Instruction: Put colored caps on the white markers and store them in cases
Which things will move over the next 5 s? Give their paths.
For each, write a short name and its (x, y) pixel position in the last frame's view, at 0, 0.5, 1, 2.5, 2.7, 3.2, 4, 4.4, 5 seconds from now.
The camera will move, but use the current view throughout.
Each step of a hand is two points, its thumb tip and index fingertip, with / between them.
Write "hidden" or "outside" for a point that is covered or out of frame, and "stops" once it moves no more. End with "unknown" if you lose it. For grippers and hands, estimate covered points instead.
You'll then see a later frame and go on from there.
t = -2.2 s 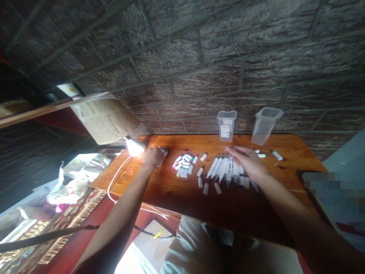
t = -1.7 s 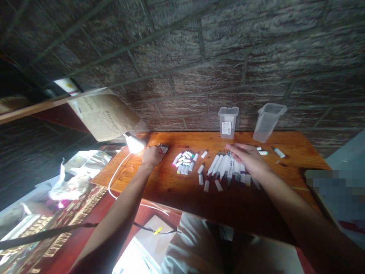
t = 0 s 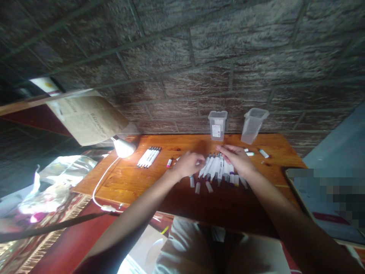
white marker: (204, 167) (204, 167) (177, 150) (156, 156) stops
left hand: (204, 163)/(205, 166) (206, 164)/(204, 168) (177, 151)/(178, 149) (156, 158)/(158, 160) (155, 159)/(156, 159) (173, 160)/(172, 150) (197, 171)/(203, 160) (208, 159)/(209, 161) (213, 163)/(209, 163)

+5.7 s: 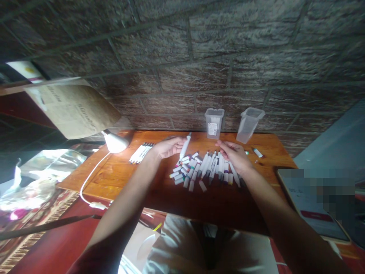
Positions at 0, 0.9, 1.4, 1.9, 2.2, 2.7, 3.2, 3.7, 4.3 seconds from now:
white marker: (185, 148) (154, 157) (152, 158) (152, 156) stops
left hand: (185, 140)/(187, 142) (160, 152)/(157, 154) (157, 153)/(154, 155) (155, 154)/(151, 155) (154, 154)/(150, 156) (168, 148)/(165, 154) (178, 143)/(177, 151) (187, 151)/(187, 154) (204, 155)/(202, 145)
right hand: (217, 141)/(216, 146) (215, 144)/(214, 148) (216, 143)/(214, 147) (216, 144)/(215, 148) (216, 143)/(215, 147) (216, 144)/(215, 148) (212, 148)/(213, 150) (206, 159)/(201, 159) (221, 142)/(218, 144)

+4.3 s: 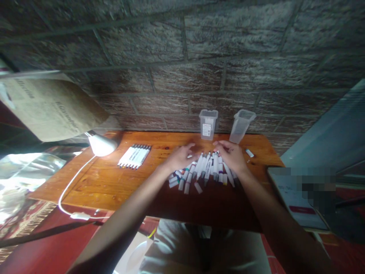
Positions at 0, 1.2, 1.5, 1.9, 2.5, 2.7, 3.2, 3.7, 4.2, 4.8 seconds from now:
white marker: (198, 165) (198, 165) (205, 153) (204, 157) (183, 153) (153, 153) (149, 159) (147, 156) stops
white marker cap with red end: (190, 156) (195, 139) hidden hidden hidden hidden hidden hidden hidden hidden
left hand: (199, 156)/(196, 146) (197, 145)/(195, 140) (203, 167)/(209, 163) (201, 157)/(201, 150) (186, 157)/(184, 151) (160, 155)/(156, 153) (152, 159)/(150, 162) (149, 156)/(146, 154) (149, 154)/(145, 156) (186, 161)/(188, 152)
right hand: (216, 144)/(213, 146) (216, 141)/(210, 149) (210, 146)/(209, 156) (209, 149)/(206, 151) (202, 154)/(201, 154) (202, 153)/(201, 153) (203, 154)/(202, 154) (204, 154)/(202, 155) (204, 154)/(203, 154) (209, 148)/(208, 149)

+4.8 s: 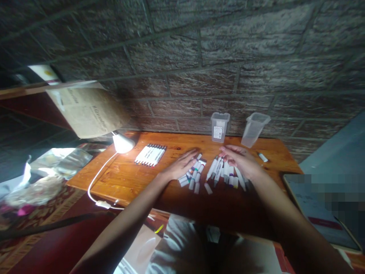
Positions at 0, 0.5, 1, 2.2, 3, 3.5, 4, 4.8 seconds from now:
white marker: (212, 169) (212, 169) (211, 167) (210, 160) (202, 152) (192, 151) (163, 155) (163, 154)
left hand: (197, 161)/(199, 153) (210, 162)/(210, 162) (211, 165)/(210, 168) (210, 159)/(211, 155) (201, 154)/(202, 150) (192, 152)/(191, 149) (163, 158)/(164, 159) (162, 156)/(160, 158)
right hand: (220, 149)/(219, 151) (217, 155)/(216, 156) (220, 152)/(218, 155) (213, 153)/(211, 152) (217, 149)/(214, 152) (219, 148)/(216, 151) stops

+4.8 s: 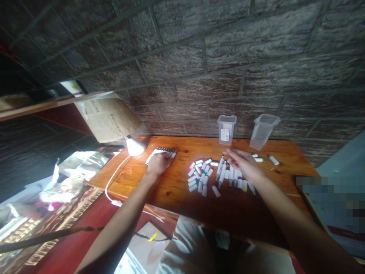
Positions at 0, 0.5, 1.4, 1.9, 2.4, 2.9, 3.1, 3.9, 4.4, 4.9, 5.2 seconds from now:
white marker: (220, 167) (220, 167) (222, 166) (219, 165) (226, 155) (221, 159) (221, 160) (173, 158) (173, 158) (170, 161) (170, 159)
left hand: (171, 158)/(169, 161) (169, 158)/(167, 161) (220, 168)/(219, 170) (219, 166)/(216, 169) (223, 162)/(224, 161) (219, 156)/(219, 160) (214, 155)/(216, 159) (178, 156)/(174, 161) (175, 157)/(171, 160) (171, 158)/(169, 160) (172, 158)/(169, 161)
right hand: (227, 150)/(224, 153) (227, 150)/(224, 153) (232, 147)/(228, 151) (234, 145)/(230, 149) (222, 157)/(219, 155) (221, 163)/(214, 156) (220, 165)/(213, 158) (221, 160)/(216, 152) (222, 159)/(218, 154) (221, 159)/(218, 156) (222, 159)/(220, 157)

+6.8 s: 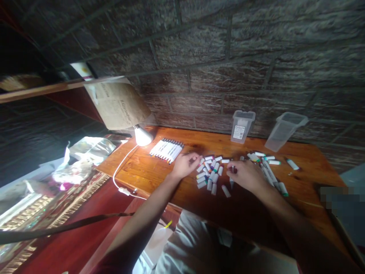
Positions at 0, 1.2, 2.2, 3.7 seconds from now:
white marker: (232, 177) (253, 164) (286, 133) (193, 151)
left hand: (199, 157)/(198, 161) (178, 151)/(177, 151) (206, 143)/(206, 145) (189, 151)/(189, 150)
right hand: (230, 170)/(228, 171) (232, 165)/(229, 165) (242, 152)/(241, 151) (235, 159)/(231, 154)

